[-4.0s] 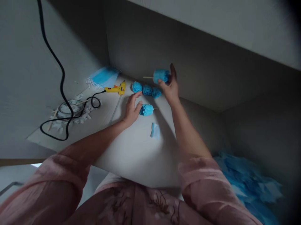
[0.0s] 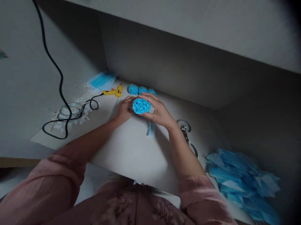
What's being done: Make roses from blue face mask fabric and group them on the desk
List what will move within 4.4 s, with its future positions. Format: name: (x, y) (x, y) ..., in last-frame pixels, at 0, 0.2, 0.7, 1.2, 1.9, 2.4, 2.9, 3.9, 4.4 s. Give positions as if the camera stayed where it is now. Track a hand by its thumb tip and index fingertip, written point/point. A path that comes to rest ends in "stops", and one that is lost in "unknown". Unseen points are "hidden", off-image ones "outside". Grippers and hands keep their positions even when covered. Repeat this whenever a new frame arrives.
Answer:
blue fabric rose on a stick: (141, 106) (165, 94) (161, 109) (145, 115) (153, 113) (150, 115) (146, 118) stops
blue fabric rose on a stick: (152, 92) (152, 92) (152, 92) (152, 92) (152, 92) (152, 92) (152, 92) (152, 102) (148, 108)
left hand: (138, 106)/(140, 103) (136, 104)/(139, 94) (141, 114)/(144, 102) (138, 107)/(139, 100) (131, 99)/(134, 98) (133, 100)/(137, 98) (132, 99)/(133, 96) (143, 103)/(147, 98) (141, 102)/(144, 108)
right hand: (138, 113)/(137, 94) (160, 100)/(162, 87) (162, 114)/(158, 109) (150, 120)/(142, 105) (158, 98)/(158, 88) (155, 108)/(154, 104) (156, 101)/(158, 92) (145, 106)/(157, 86) (141, 117)/(144, 95)

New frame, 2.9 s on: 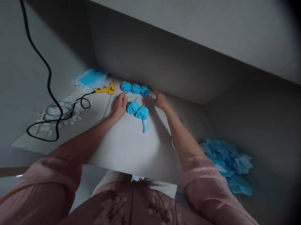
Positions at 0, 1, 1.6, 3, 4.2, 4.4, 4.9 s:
blue fabric rose on a stick: (145, 91) (147, 99) (143, 104) (141, 108) (139, 104) stops
left hand: (126, 96)/(127, 93) (138, 99)/(141, 95) (137, 99)/(139, 104) unknown
right hand: (150, 98)/(151, 89) (141, 103)/(152, 82) (137, 113)/(140, 91) (129, 119)/(129, 99) (137, 118)/(135, 95) (137, 122)/(135, 90) (137, 116)/(137, 88)

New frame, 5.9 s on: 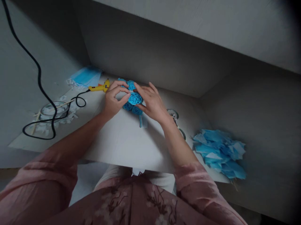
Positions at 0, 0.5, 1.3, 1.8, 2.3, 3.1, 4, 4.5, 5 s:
blue fabric rose on a stick: (135, 98) (147, 86) (141, 86) (138, 86) stops
left hand: (131, 94)/(130, 93) (117, 89)/(118, 87) (119, 90)/(123, 91) (120, 90)/(124, 92) (120, 91)/(124, 92) (119, 90)/(122, 90) (118, 92)/(120, 89) (118, 92)/(119, 89) unknown
right hand: (137, 103)/(129, 83) (148, 90)/(144, 83) (143, 92)/(142, 80) (138, 92)/(138, 81) (134, 90)/(130, 78) (127, 87)/(125, 76) (122, 89)/(121, 79) (150, 80)/(150, 85) (145, 99)/(145, 96)

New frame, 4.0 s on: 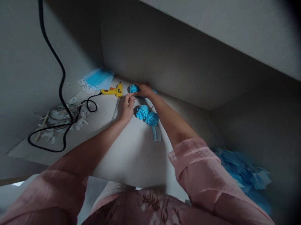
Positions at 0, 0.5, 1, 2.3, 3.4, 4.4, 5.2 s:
blue fabric rose on a stick: (152, 119) (152, 119) (152, 119) (151, 118) (160, 111) (159, 108) (155, 109)
right hand: (133, 94)/(133, 84) (167, 89)/(167, 95) (162, 110)/(160, 107) (147, 123)/(152, 108) (160, 111)/(157, 97) (164, 108)/(162, 95) (156, 111)/(158, 96)

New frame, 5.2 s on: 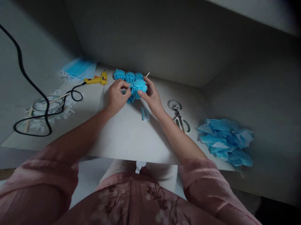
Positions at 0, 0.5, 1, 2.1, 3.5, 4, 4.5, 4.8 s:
blue fabric rose on a stick: (139, 88) (139, 88) (140, 86) (137, 70) stops
blue fabric rose on a stick: (130, 98) (130, 98) (130, 98) (130, 98) (130, 98) (130, 98) (136, 92) (147, 99)
left hand: (128, 88)/(129, 89) (132, 87)/(132, 78) (129, 88)/(132, 90) (119, 87)/(121, 82) (119, 88)/(122, 84) (119, 88)/(123, 83) (127, 84)/(128, 80) (143, 110)/(143, 85)
right hand: (137, 88)/(141, 75) (145, 82)/(140, 77) (149, 79)/(135, 84) (134, 68)/(135, 59) (134, 70)/(137, 60) (140, 73)/(136, 75) (135, 93)/(135, 84) (152, 96)/(147, 87)

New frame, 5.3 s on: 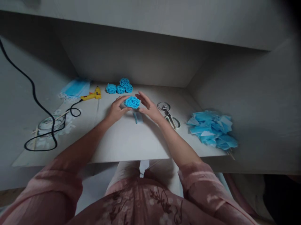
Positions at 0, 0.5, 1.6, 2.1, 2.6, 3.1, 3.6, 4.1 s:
blue fabric rose on a stick: (133, 103) (136, 103) (132, 105) (134, 107) (128, 99) (137, 100) (135, 102) (139, 99)
left hand: (132, 107)/(131, 97) (135, 112)/(132, 95) (132, 107)/(130, 108) (134, 110)/(132, 109) (128, 104)/(127, 105) (128, 100)/(131, 100) (135, 109)/(132, 101) (127, 101)/(127, 102)
right hand: (137, 109)/(135, 91) (134, 107)/(133, 99) (128, 123)/(134, 91) (128, 117)/(134, 92) (132, 113)/(136, 89) (134, 107)/(138, 93) (133, 111)/(134, 96) (137, 105)/(139, 94)

